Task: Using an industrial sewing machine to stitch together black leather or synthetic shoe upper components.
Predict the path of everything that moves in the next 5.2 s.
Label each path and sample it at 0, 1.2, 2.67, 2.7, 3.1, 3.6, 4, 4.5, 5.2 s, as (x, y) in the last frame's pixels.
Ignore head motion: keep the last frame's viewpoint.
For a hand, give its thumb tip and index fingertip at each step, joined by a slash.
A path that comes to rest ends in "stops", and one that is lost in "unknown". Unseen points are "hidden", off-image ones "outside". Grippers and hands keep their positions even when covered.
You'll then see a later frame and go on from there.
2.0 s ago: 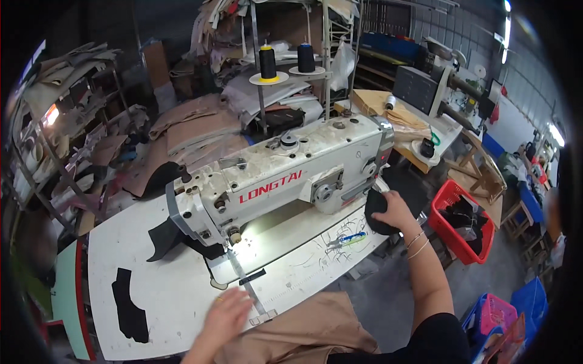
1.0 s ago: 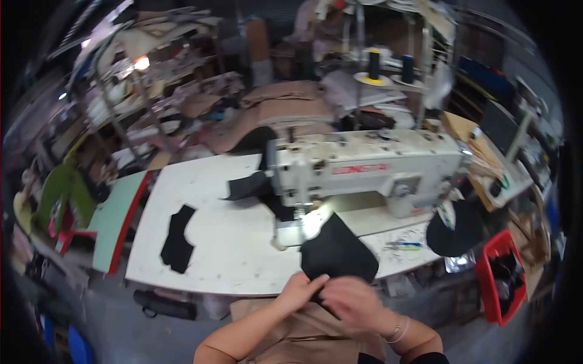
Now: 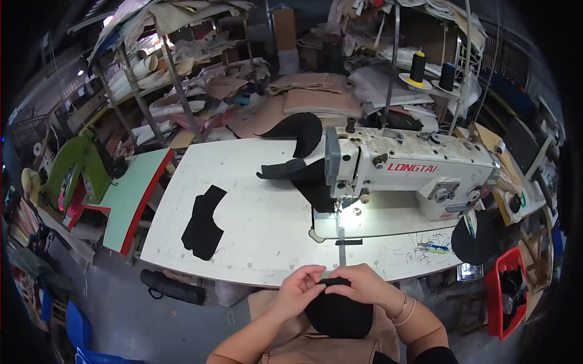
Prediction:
large curved black shoe upper piece: (339, 311) (354, 309) (359, 308) (357, 310) (353, 327) (389, 318) (366, 256) (357, 259) (356, 257)
small black shoe upper piece: (204, 228) (204, 228) (274, 244) (282, 252) (293, 286) (279, 336) (316, 258) (316, 251) (316, 250)
left hand: (323, 286)/(322, 268) (228, 206)/(221, 199) (278, 234)/(279, 221) (293, 249)/(295, 234) (311, 282)/(301, 272) (303, 327)/(303, 327) (331, 226)/(332, 220) (330, 224)/(329, 223) (327, 222)/(326, 217)
right hand: (329, 295)/(333, 281) (366, 280)/(373, 275) (343, 267)/(335, 260) (334, 266)/(323, 259) (321, 290)/(322, 283) (366, 305)/(354, 281) (347, 226)/(346, 219) (342, 221)/(357, 217) (344, 223)/(358, 219)

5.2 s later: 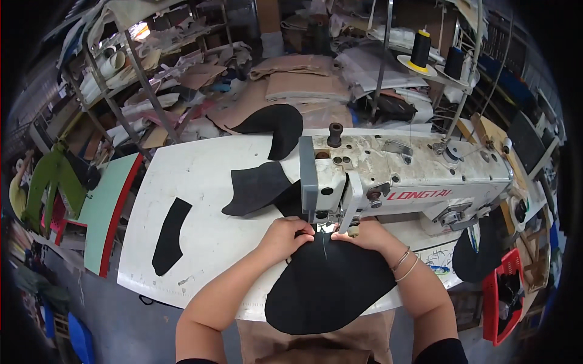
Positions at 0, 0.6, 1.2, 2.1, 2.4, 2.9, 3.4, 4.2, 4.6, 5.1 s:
large curved black shoe upper piece: (344, 278) (344, 277) (341, 274) (340, 275) (341, 275) (342, 267) (347, 264) (357, 259) (358, 256) (362, 258)
small black shoe upper piece: (299, 268) (298, 267) (296, 264) (297, 263) (297, 264) (295, 259) (298, 256) (303, 252) (296, 248) (309, 253)
left hand: (311, 239)/(309, 233) (311, 237)/(310, 231) (310, 233)/(308, 228) (311, 234)/(310, 227) (310, 233)/(309, 227) (311, 233)/(309, 226) (313, 232)/(311, 225) (298, 255)/(293, 243) (286, 251)/(284, 232) (318, 275)/(329, 260)
right hand: (331, 239)/(347, 230) (329, 236)/(342, 219) (330, 233)/(340, 217) (329, 231)/(341, 215) (329, 232)/(341, 216) (418, 241)/(424, 237) (439, 239)/(448, 228) (326, 320)/(334, 291) (323, 303)/(321, 296) (331, 306)/(324, 290)

